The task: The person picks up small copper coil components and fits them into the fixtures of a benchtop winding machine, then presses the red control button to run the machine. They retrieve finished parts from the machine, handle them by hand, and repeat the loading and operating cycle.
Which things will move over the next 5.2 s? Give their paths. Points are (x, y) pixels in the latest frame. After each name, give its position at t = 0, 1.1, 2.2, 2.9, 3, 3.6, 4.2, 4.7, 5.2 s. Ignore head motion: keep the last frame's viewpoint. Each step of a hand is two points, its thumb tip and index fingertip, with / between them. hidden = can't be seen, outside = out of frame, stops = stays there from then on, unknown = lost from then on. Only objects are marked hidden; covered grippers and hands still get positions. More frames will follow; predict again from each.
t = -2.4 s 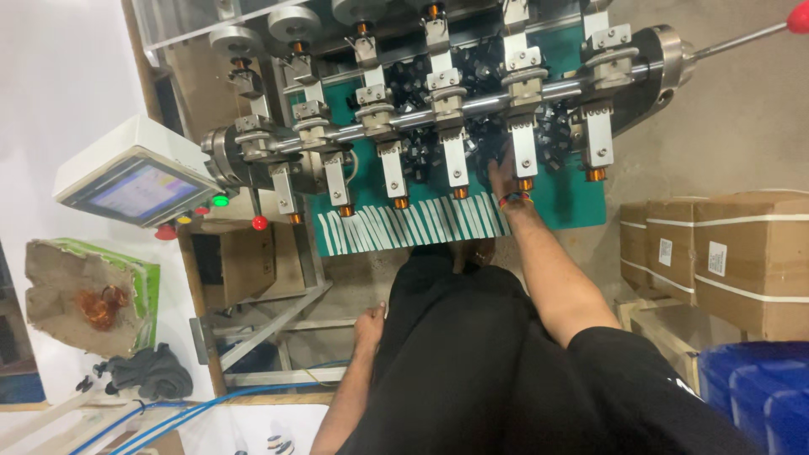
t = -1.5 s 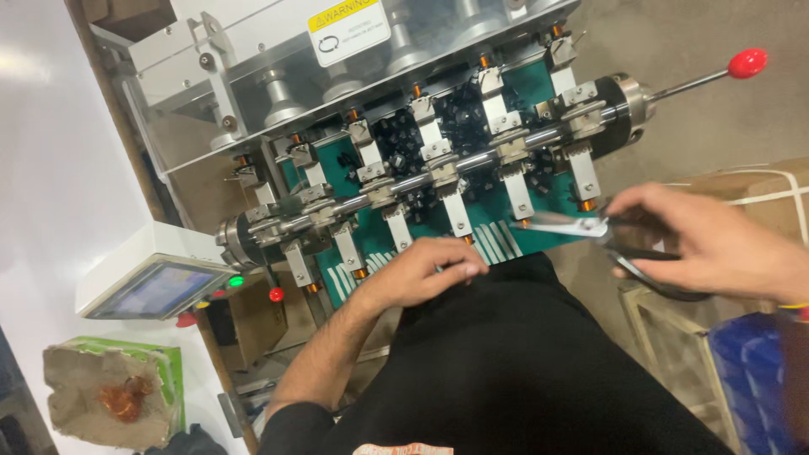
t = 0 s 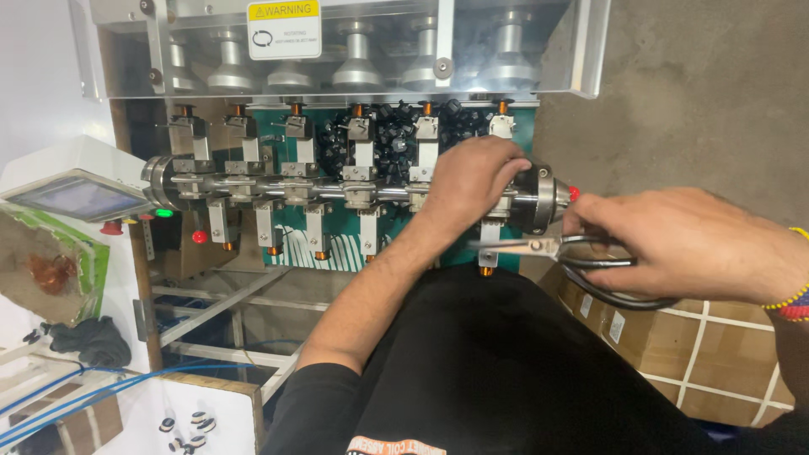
black-handled scissors: (571, 253) (444, 202) (318, 185) (291, 211) (275, 185) (243, 228) (186, 179) (348, 303) hidden
left hand: (516, 158)/(508, 152) (375, 141)/(368, 141) (282, 145)/(273, 146) (257, 143)/(255, 144) (220, 134)/(219, 140) (226, 142)/(222, 136) (166, 144)/(164, 147) (192, 143)/(188, 139) (245, 147)/(229, 147)
right hand: (599, 276)/(587, 230) (452, 237)/(450, 181) (329, 207)/(330, 161) (300, 241)/(299, 194) (283, 221)/(280, 170) (251, 248)/(247, 209) (197, 200)/(194, 162) (344, 311)/(346, 292) (446, 198)/(462, 191)

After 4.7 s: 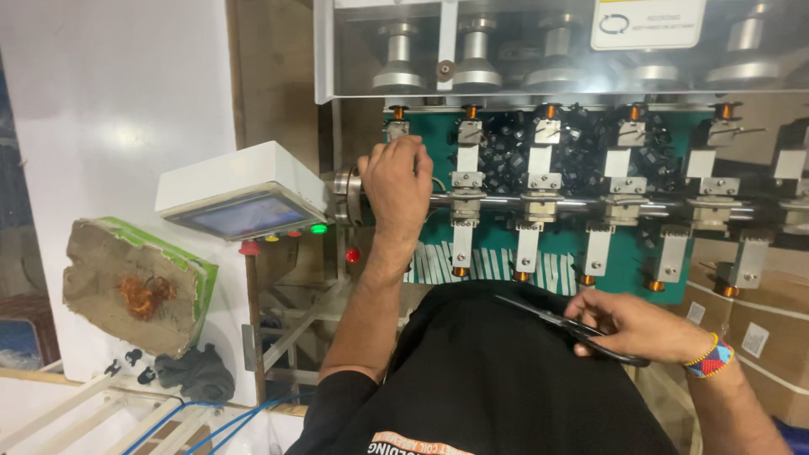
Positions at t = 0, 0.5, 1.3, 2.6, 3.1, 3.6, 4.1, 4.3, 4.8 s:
copper coil on black bobbin: (729, 291) (729, 291) (729, 291) (615, 373) (513, 328) (548, 337) (559, 314) (557, 325) (577, 339)
white tape strip: (571, 274) (571, 274) (571, 274) (571, 274) (571, 274) (571, 274) (571, 274) (587, 271) (566, 330)
left hand: (424, 148)/(420, 144) (499, 153)/(470, 152) (771, 292)/outside (610, 393)/(629, 370) (511, 339)/(515, 309) (545, 348)/(549, 321) (558, 324)/(548, 299) (556, 336)/(543, 310) (576, 347)/(569, 317)
right hand: (579, 340)/(568, 316) (637, 207)/(653, 200) (668, 332)/(665, 323) (609, 337)/(613, 372) (537, 376)/(528, 375) (556, 377)/(556, 375) (609, 285)/(613, 271) (599, 266)/(598, 259) (600, 359)/(595, 343)

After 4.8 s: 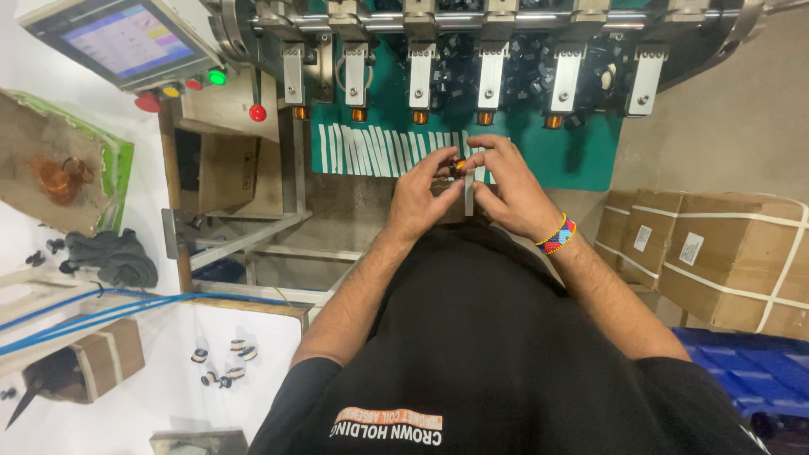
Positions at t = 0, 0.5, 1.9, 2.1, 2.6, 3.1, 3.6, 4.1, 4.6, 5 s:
copper coil on black bobbin: (458, 167) (412, 178) (365, 180) (371, 180) (401, 193) (451, 188) (542, 178) (559, 141) (553, 142) (549, 143)
white tape strip: (469, 190) (439, 184) (389, 186) (392, 192) (411, 194) (460, 191) hidden hidden hidden hidden
left hand: (461, 181)/(453, 148) (420, 188)/(420, 164) (365, 190)/(367, 168) (368, 189)/(375, 167) (386, 188)/(408, 187) (452, 199)/(457, 151) (544, 154)/(552, 130) (500, 137)/(494, 139) (500, 161)/(500, 153) (456, 190)/(457, 185)
right hand: (478, 185)/(472, 165) (440, 206)/(442, 203) (384, 211)/(382, 218) (388, 210)/(386, 216) (410, 192)/(409, 184) (469, 182)/(470, 177) (544, 177)/(548, 171) (568, 151)/(574, 134) (552, 131)/(537, 150) (566, 121)/(545, 128)

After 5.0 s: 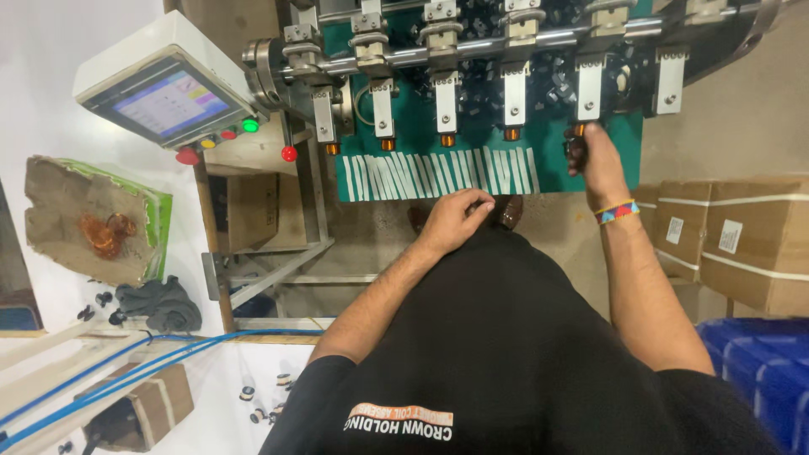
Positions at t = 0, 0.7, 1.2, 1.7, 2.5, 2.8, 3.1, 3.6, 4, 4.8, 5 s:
copper coil on black bobbin: (580, 130) (510, 211) (540, 189) (558, 185) (499, 183) (509, 185) (477, 185) (487, 192) (532, 202) (594, 161) (592, 158)
white tape strip: (532, 171) (532, 171) (532, 171) (532, 171) (503, 209) (516, 222) (489, 197) (491, 192) (533, 202) hidden hidden
left hand: (492, 206)/(491, 201) (499, 221)/(517, 193) (532, 207)/(536, 181) (548, 198)/(541, 173) (501, 196)/(489, 158) (498, 203)/(509, 176) (478, 196)/(485, 174) (484, 205)/(493, 163) (533, 212)/(532, 163) (537, 99)/(522, 88) (499, 127)/(496, 122)
right hand: (591, 126)/(570, 135) (521, 188)/(509, 226) (548, 210)/(540, 218) (550, 214)/(544, 227) (519, 204)/(517, 193) (509, 192)/(511, 170) (500, 219)/(499, 216) (510, 187)/(508, 177) (544, 194)/(543, 191) (586, 158)/(595, 151) (572, 161)/(582, 148)

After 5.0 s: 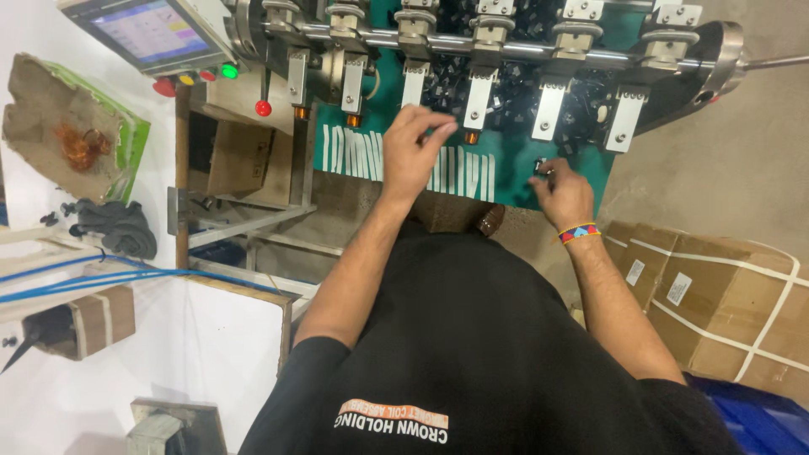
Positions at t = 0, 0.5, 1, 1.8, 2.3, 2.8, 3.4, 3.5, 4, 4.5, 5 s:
copper coil on black bobbin: (471, 138) (471, 141) (425, 185) (470, 193) (436, 196) (434, 180) (428, 180) (429, 187) (442, 192) (468, 213) hidden
white tape strip: (490, 178) (490, 178) (490, 178) (490, 178) (491, 183) (435, 215) (428, 191) (428, 194) (445, 190) (471, 215) hidden
left hand: (451, 128)/(450, 123) (465, 174)/(466, 169) (412, 193)/(425, 166) (463, 203)/(471, 180) (433, 204)/(432, 182) (428, 196)/(431, 160) (405, 181)/(421, 170) (404, 182)/(422, 178) (427, 206)/(437, 158) (465, 208)/(471, 210) (420, 103)/(419, 95)
right hand: (531, 180)/(543, 170) (477, 135)/(462, 148) (448, 177)/(434, 209) (459, 219)/(463, 221) (487, 158)/(491, 145) (439, 199)/(440, 181) (434, 210)/(433, 208) (434, 199)/(433, 193) (449, 192)/(452, 181) (472, 227)/(471, 204) (506, 185)/(508, 166)

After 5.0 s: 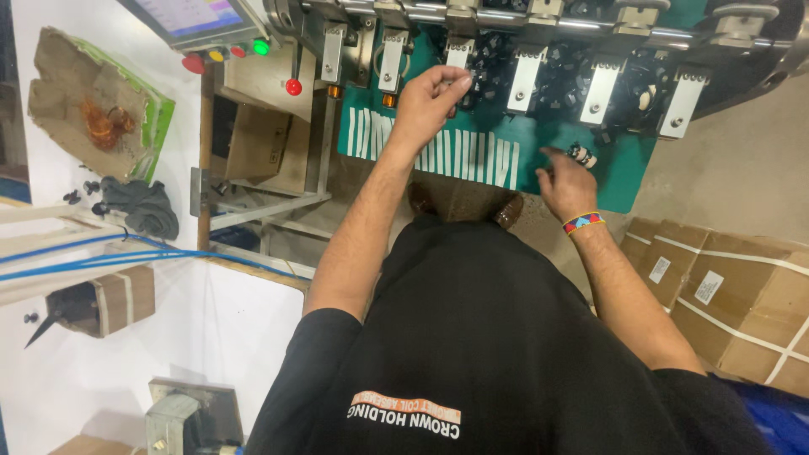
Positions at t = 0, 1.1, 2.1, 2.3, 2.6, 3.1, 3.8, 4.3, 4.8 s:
copper coil on black bobbin: hidden (437, 170) (506, 174) (474, 162) (452, 161) (431, 144) (457, 163) (484, 171) (512, 196)
white tape strip: (514, 166) (514, 166) (514, 166) (514, 166) (514, 166) (448, 168) (465, 167) (492, 172) (515, 199)
left hand: (463, 82)/(460, 74) (434, 182)/(448, 159) (497, 184)/(499, 161) (473, 176)/(471, 154) (448, 173)/(449, 152) (442, 164)/(440, 123) (451, 167)/(467, 152) (481, 184)/(488, 141) (513, 196)/(508, 173)
right hand: (540, 173)/(544, 153) (465, 155)/(459, 195) (493, 201)/(483, 208) (500, 179)/(498, 175) (509, 141)/(512, 137) (449, 162)/(451, 144) (480, 180)/(481, 175) (512, 169)/(512, 158) (515, 204)/(517, 188)

